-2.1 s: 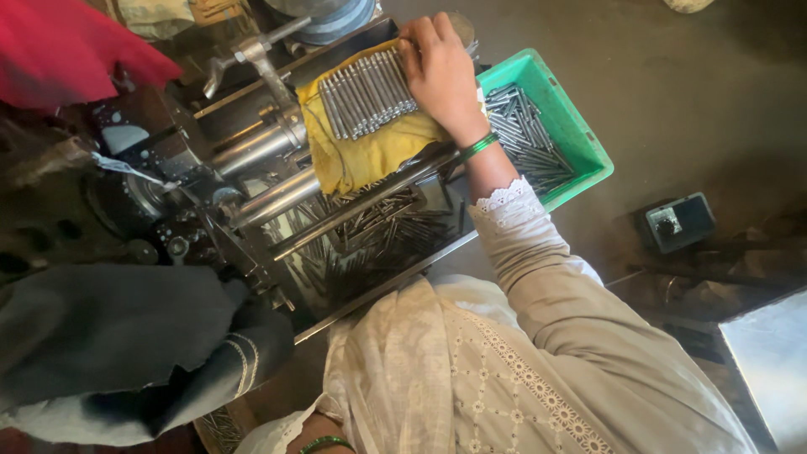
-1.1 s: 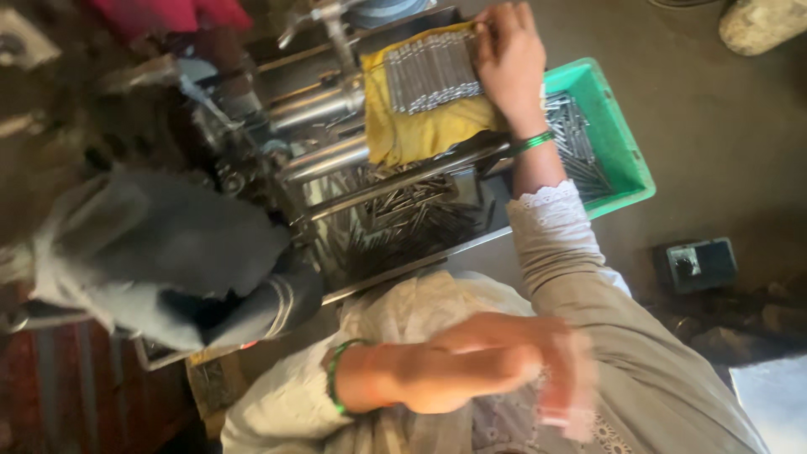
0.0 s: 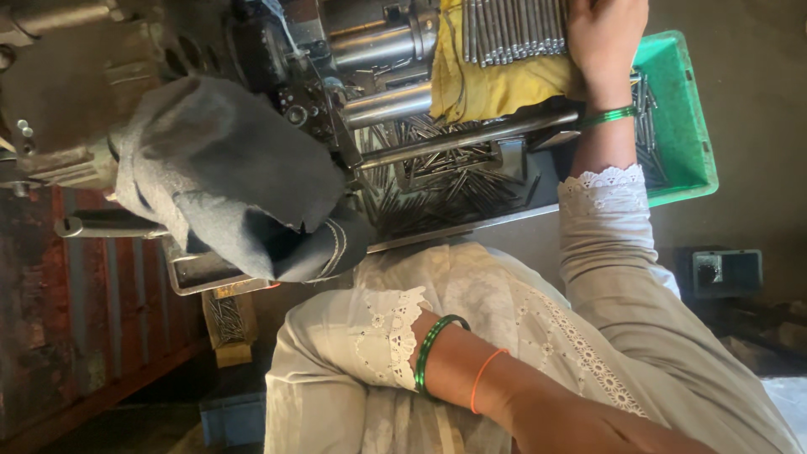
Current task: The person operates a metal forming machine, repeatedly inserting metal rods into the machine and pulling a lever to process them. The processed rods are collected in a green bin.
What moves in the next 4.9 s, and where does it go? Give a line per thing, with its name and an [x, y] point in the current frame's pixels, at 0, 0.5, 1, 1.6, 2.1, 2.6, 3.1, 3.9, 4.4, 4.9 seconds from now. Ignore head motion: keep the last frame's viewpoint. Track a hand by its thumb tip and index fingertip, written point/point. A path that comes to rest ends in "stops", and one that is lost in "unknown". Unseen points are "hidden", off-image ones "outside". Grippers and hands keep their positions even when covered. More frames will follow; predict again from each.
left hand: [726, 442]/outside [667, 413]/[683, 378] [278, 188]/[242, 149] [315, 145]/[300, 127] [329, 114]/[314, 112] [337, 109]/[310, 112] [344, 110]/[314, 108] [343, 105]/[321, 107] [333, 99]/[311, 110] [325, 99]/[311, 114]
right hand: outside/[592, 0] outside outside outside outside outside outside outside stops

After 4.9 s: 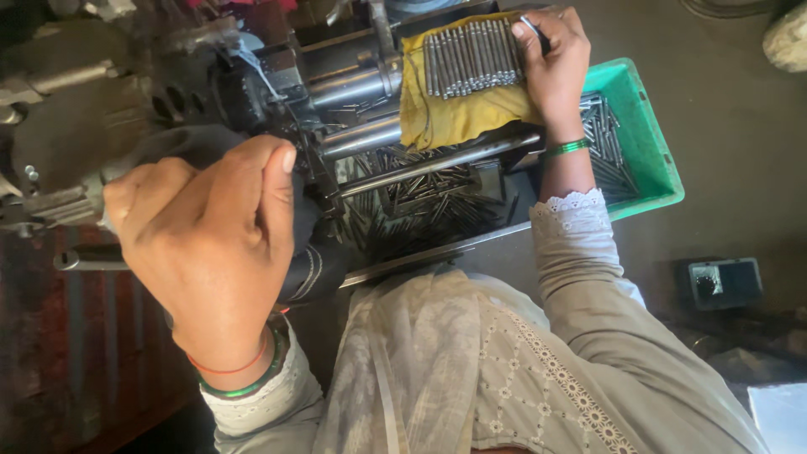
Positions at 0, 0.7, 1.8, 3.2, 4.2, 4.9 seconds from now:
metal rod: [533, 32] [531, 29] [346, 109] [291, 96] hidden hidden
right hand: [518, 28]/[529, 21] [513, 27]/[526, 17] [328, 115]/[335, 110] [287, 89]/[304, 95] [416, 28]/[427, 31] [423, 50]/[438, 37]

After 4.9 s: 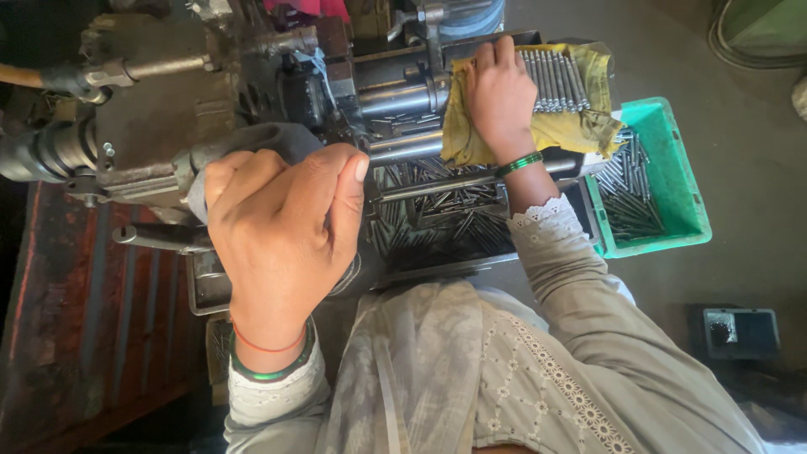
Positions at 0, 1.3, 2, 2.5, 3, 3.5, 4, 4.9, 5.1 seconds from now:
metal rod: hidden [443, 96] [429, 113] [428, 118] [429, 113] [429, 109] [431, 103] [410, 111] [411, 114]
left hand: [361, 154]/[351, 164] [343, 150]/[341, 158] [346, 152]/[339, 161] [347, 155]/[340, 164] [351, 155]/[342, 163] [353, 156]/[344, 163] [351, 156]/[339, 158] [347, 163]/[332, 159] [351, 165]/[333, 161]
right hand: [467, 67]/[483, 56] [420, 101]/[426, 96] [406, 116]/[410, 107] [405, 119]/[403, 107] [403, 116]/[402, 96] [408, 108]/[410, 97] [427, 107]/[409, 87] [396, 112]/[396, 100] [396, 112]/[401, 98]

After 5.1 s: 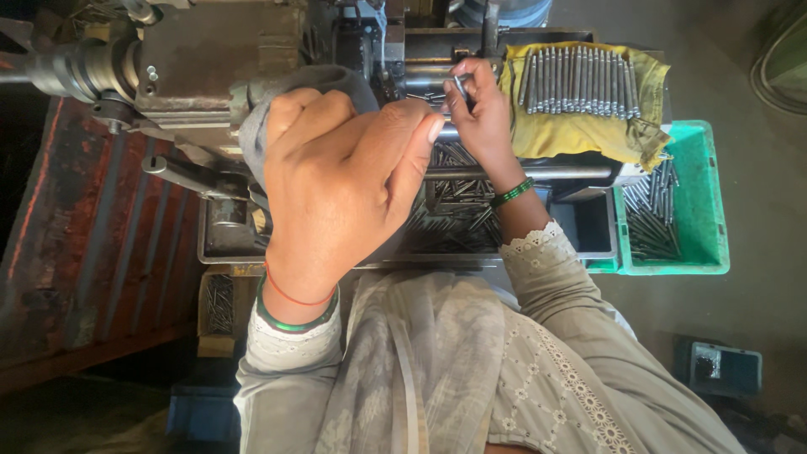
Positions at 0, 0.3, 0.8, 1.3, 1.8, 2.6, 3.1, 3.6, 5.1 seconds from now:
metal rod: [462, 90] [459, 87] [427, 80] [435, 65] [430, 73] [429, 75] [425, 65] [415, 62] [406, 70]
left hand: [438, 121]/[420, 113] [437, 122]/[418, 114] [434, 119]/[422, 110] [436, 124]/[418, 116] [434, 122]/[415, 116] [423, 120]/[415, 114] [426, 117]/[414, 116] [431, 115]/[416, 111] [421, 108]/[411, 114]
right hand: [446, 85]/[455, 72] [445, 87]/[450, 70] [414, 82]/[419, 73] [417, 66]/[418, 64] [414, 76]/[415, 67] [412, 79]/[413, 70] [420, 71]/[421, 61] [437, 60]/[436, 49] [429, 68]/[425, 54]

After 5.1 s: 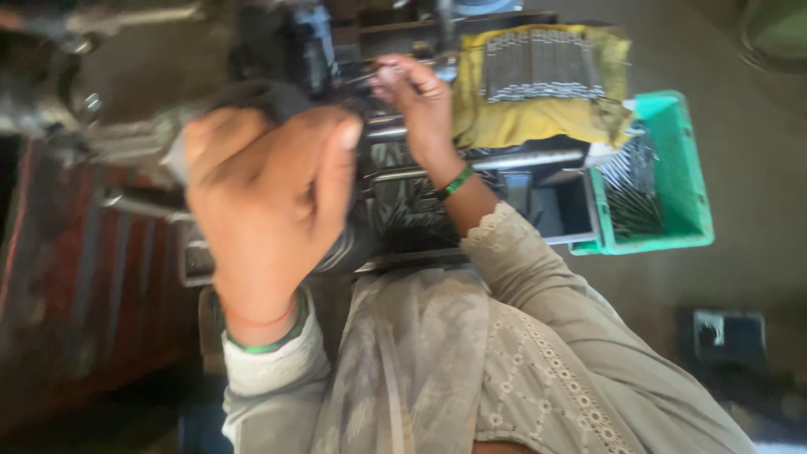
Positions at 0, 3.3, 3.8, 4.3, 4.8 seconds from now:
right hand: [388, 73]/[383, 60] [336, 108]/[301, 67] [339, 107]/[305, 66] [339, 101]/[306, 60] [358, 93]/[326, 53]

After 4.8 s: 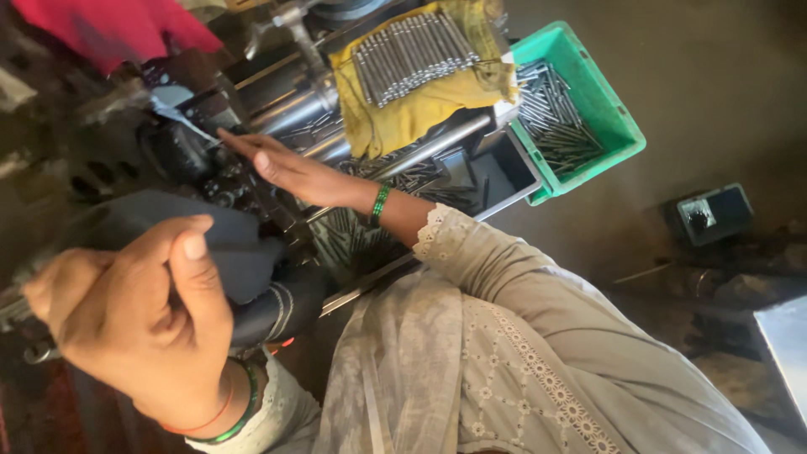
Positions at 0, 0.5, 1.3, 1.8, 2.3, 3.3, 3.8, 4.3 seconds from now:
left hand: [191, 255]/[200, 239] [189, 238]/[195, 238] [194, 233]/[194, 232] [185, 243]/[189, 242] [184, 244]/[187, 243] [186, 249]/[198, 249] [178, 257]/[193, 247] [184, 262]/[200, 252]
right hand: [263, 162]/[224, 133] [260, 164]/[228, 137] [261, 164]/[228, 136] [259, 163]/[228, 135] [259, 163]/[228, 134] [418, 27]/[423, 15] unknown

